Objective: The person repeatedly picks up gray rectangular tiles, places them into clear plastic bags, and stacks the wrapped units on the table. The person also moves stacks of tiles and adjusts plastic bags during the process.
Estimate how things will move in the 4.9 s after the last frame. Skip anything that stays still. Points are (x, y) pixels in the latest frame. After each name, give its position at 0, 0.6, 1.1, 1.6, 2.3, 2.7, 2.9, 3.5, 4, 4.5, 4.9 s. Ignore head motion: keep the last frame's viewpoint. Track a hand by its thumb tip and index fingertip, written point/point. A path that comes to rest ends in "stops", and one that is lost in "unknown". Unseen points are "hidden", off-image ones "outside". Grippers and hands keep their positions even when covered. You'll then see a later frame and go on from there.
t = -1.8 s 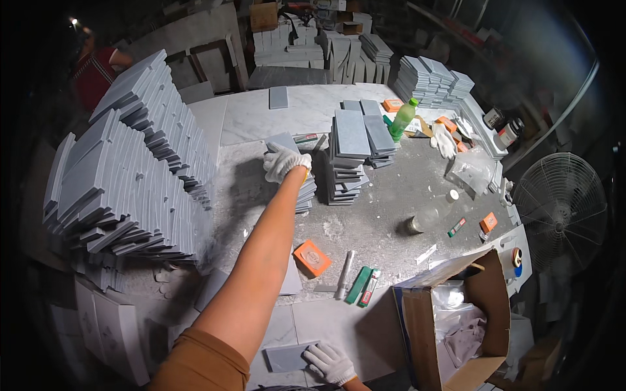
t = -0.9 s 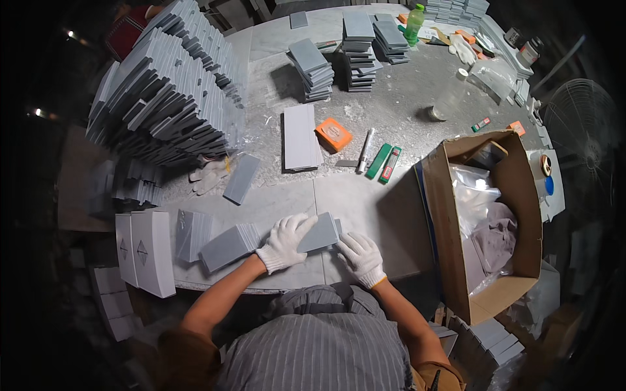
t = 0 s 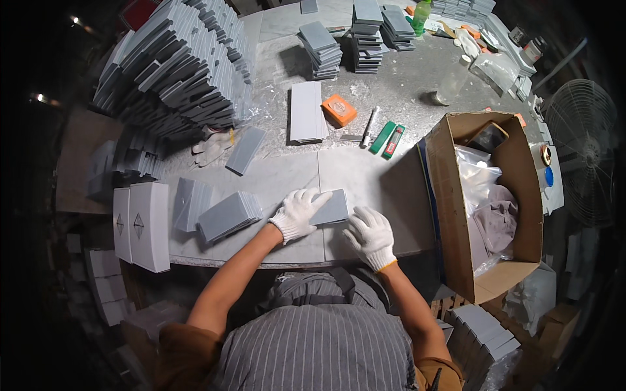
clear plastic wrapping sheet: hidden hidden (334, 249) (325, 254) (300, 170) (305, 164) (305, 177) (309, 195) (297, 183) stops
left hand: (312, 226)/(327, 194) (311, 226)/(329, 198) (299, 247)/(296, 217) (301, 236)/(299, 233) (303, 125)/(306, 123) (299, 116)/(298, 118) (284, 146)/(276, 149) (274, 197)/(275, 197) (286, 196)/(280, 182) (308, 224)/(301, 205) (328, 55)/(305, 50)
right hand: (347, 231)/(352, 219) (346, 269)/(362, 261) (345, 266)/(343, 275) (346, 255)/(346, 261) (367, 159)/(367, 150) (329, 189)/(334, 185) (337, 187)/(341, 188) (335, 181)/(338, 181) (335, 177)/(343, 183) (334, 177)/(344, 184) (330, 180)/(337, 186)

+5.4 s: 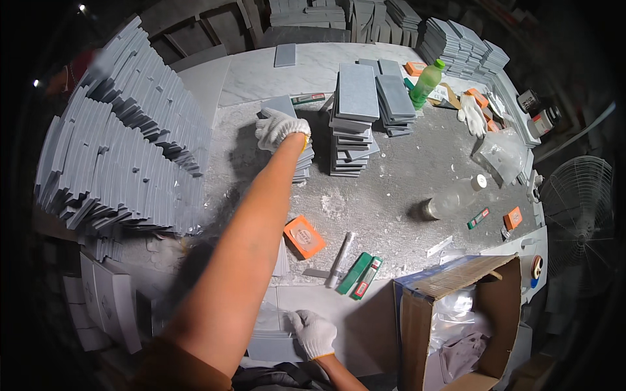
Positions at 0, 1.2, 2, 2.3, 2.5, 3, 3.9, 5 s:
gray rectangular tile: (281, 114) (282, 337) (285, 336) (287, 324) stops
clear plastic wrapping sheet: (273, 317) (260, 300) (251, 296) (255, 301) (258, 304) (262, 361) (280, 354) (277, 359)
left hand: (299, 125)/(265, 114) (275, 351)/(287, 332) (282, 350)/(264, 326) (263, 335)/(238, 310) (265, 321)/(247, 293) (243, 348)/(243, 346) (262, 341)/(262, 340) (269, 324)/(258, 307)
right hand: (292, 313)/(298, 315) (298, 299)/(307, 303) (293, 300)/(298, 294) (283, 286)/(281, 278) (275, 282)/(279, 272) (294, 371)/(287, 365) (304, 356)/(299, 350) (307, 358)/(300, 354)

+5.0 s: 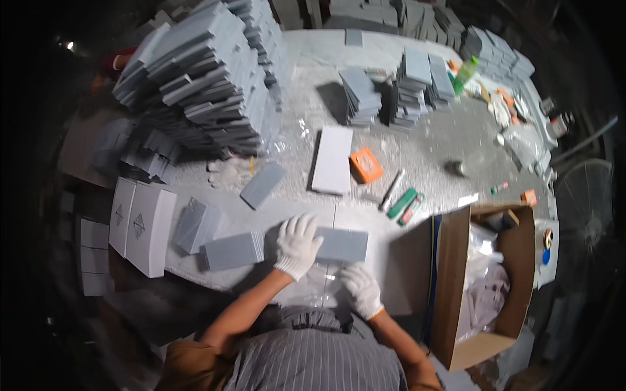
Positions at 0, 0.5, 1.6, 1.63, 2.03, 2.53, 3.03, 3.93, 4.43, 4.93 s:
gray rectangular tile: (359, 84) (359, 84) (354, 82) (357, 85) (336, 235) (339, 244) stops
clear plastic wrapping sheet: (319, 281) (317, 278) (313, 283) (312, 283) (313, 283) (316, 280) (320, 277) (336, 230) (340, 225) (342, 228)
left hand: (321, 241)/(316, 220) (363, 136)/(343, 123) (363, 99)/(341, 79) (362, 104)/(342, 80) (321, 250)/(342, 218) (328, 258)/(353, 232) (304, 254)/(307, 210) (321, 212)/(320, 212) stops
right hand: (346, 286)/(342, 278) (342, 289)/(339, 277) (341, 294)/(337, 284) (341, 293)/(337, 284) (340, 285)/(340, 276) (340, 283)/(340, 273) (350, 266)/(353, 259) (356, 219)/(352, 221) (365, 214)/(359, 214) (376, 209)/(368, 211)

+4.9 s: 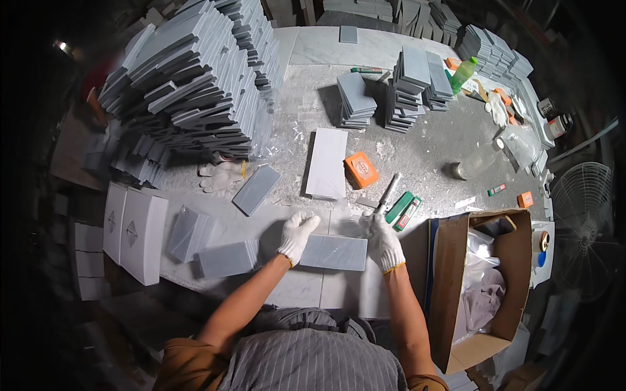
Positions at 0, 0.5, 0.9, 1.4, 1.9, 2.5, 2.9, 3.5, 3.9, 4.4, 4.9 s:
gray rectangular tile: (356, 91) (356, 91) (356, 91) (356, 91) (356, 91) (356, 91) (354, 88) (349, 88) (350, 119) (332, 254) (337, 256)
clear plastic wrapping sheet: (337, 235) (335, 234) (335, 226) (336, 216) (341, 226) (340, 230) (331, 234) (333, 235) (330, 235) (336, 228) (344, 228)
left hand: (316, 220)/(315, 218) (317, 221)/(314, 218) (328, 206)/(329, 194) (335, 184)/(338, 162) (323, 214)/(323, 195) (341, 196)/(332, 184) (368, 98)/(340, 90) (354, 101)/(339, 90) (346, 145)/(339, 106) (320, 269)/(342, 244) (326, 272)/(349, 242)
right hand: (372, 215)/(365, 217) (364, 221)/(359, 217) (355, 225)/(350, 220) (359, 226)/(353, 219) (360, 216)/(356, 215) (356, 224)/(355, 230) (352, 229)/(350, 234) (352, 231)/(352, 236) (351, 228)/(350, 232) (355, 223)/(353, 228) (357, 223)/(354, 229)

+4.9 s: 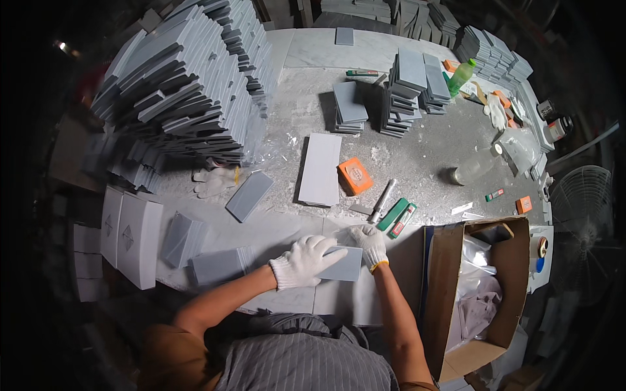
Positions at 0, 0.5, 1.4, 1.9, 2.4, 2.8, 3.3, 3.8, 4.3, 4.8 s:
gray rectangular tile: (330, 263) (326, 258) (328, 254) (325, 255) (326, 255) (325, 259) (327, 258) (276, 242) (265, 237) (265, 237)
clear plastic wrapping sheet: (337, 234) (329, 231) (345, 258) (327, 256) (328, 255) (328, 258) (343, 254) (294, 240) (282, 235) (282, 235)
clear plastic wrapping sheet: hidden hidden hidden hidden hidden hidden (264, 159) (264, 159) (266, 153) (341, 252)
left hand: (319, 279)/(341, 249) (311, 235)/(307, 222) (325, 275)/(337, 249) (316, 272)/(326, 240) (311, 269)/(326, 239) (317, 275)/(328, 246) (322, 263)/(325, 235) (272, 237)/(280, 223) (267, 159)/(263, 162) (347, 276)/(353, 268)
right hand: (351, 230)/(349, 235) (354, 224)/(351, 218) (363, 288)/(371, 273) (334, 277)/(342, 238) (341, 268)/(341, 240) (331, 275)/(341, 239) (354, 258)/(356, 249) (298, 245)/(314, 233) (316, 257)/(317, 246) (373, 280)/(387, 268)

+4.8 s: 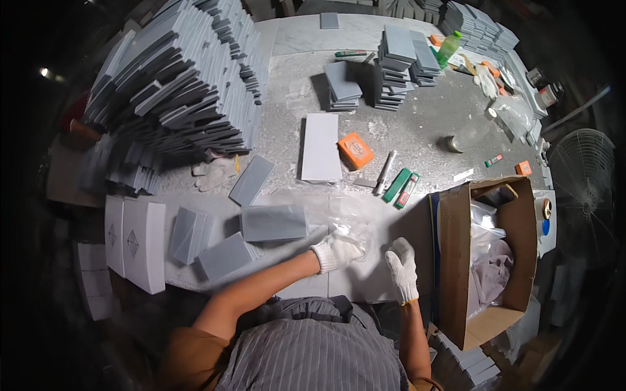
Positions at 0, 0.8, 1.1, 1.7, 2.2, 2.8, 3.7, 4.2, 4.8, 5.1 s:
clear plastic wrapping sheet: (352, 225) (373, 261) (391, 258) (345, 228) (354, 283) (348, 278) (349, 277) (355, 278) (354, 279) (361, 265)
left hand: (359, 252)/(364, 244) (340, 278)/(342, 274) (351, 280)/(348, 282) (349, 248)/(348, 241) (354, 249)/(361, 240) (364, 252)/(363, 228) (361, 261)/(370, 237) (359, 258)/(371, 237) (353, 266)/(370, 251) (350, 279)/(367, 264)
right hand: (386, 253)/(398, 240) (391, 239)/(386, 238) (398, 224)/(387, 227) (361, 278)/(370, 263) (369, 272)/(362, 277) (385, 314)/(390, 310) (363, 338)/(366, 332) (345, 304)/(341, 288) (354, 332)/(353, 320) (358, 308)/(363, 296)

